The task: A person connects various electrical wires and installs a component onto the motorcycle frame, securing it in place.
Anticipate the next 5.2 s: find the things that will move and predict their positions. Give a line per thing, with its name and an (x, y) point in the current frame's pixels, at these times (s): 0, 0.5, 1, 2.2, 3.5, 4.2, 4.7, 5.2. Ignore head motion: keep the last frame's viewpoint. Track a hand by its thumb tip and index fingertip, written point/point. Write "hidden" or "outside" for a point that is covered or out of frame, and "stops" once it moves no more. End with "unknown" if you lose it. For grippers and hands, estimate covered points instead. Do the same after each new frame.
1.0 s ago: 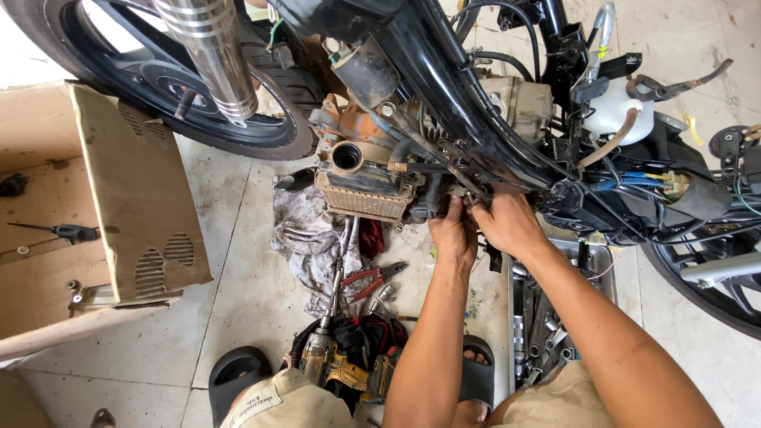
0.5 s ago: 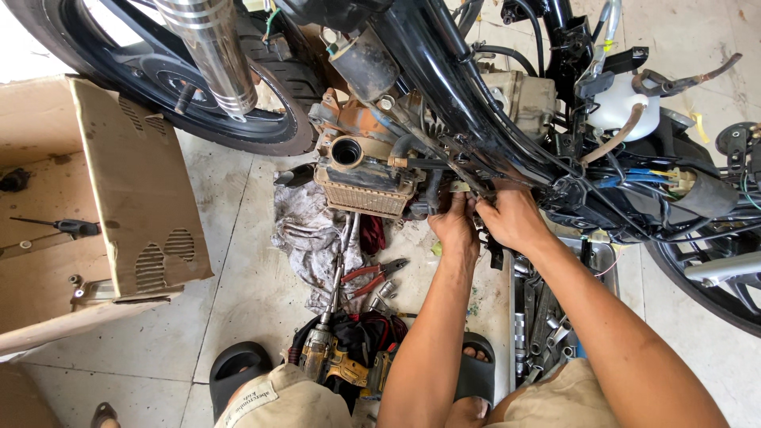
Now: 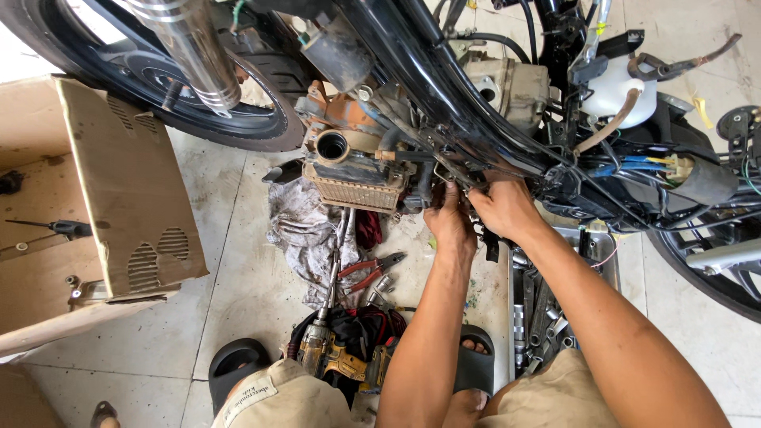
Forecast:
right hand: (466, 181)/(472, 190) (465, 178)/(472, 188) (460, 190)/(472, 198) (447, 184)/(454, 165) (463, 182)/(461, 179) (466, 201)/(476, 195) (471, 212)/(471, 202) (465, 174)/(475, 172)

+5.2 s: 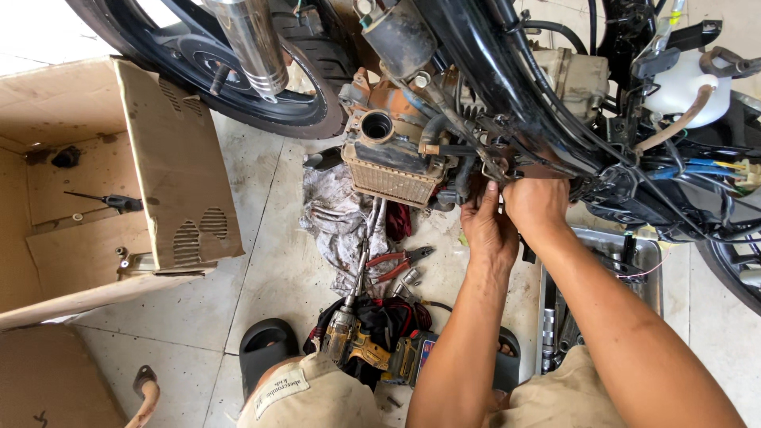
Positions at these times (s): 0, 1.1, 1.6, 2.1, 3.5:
left hand: (499, 178)/(484, 172) (495, 177)/(492, 183) (491, 176)/(486, 178) (486, 178)/(476, 178) (492, 194)/(483, 188)
right hand: (507, 169)/(517, 168) (497, 190)/(508, 196) (505, 197)/(529, 202) (511, 194)/(529, 196) (525, 186)/(534, 198)

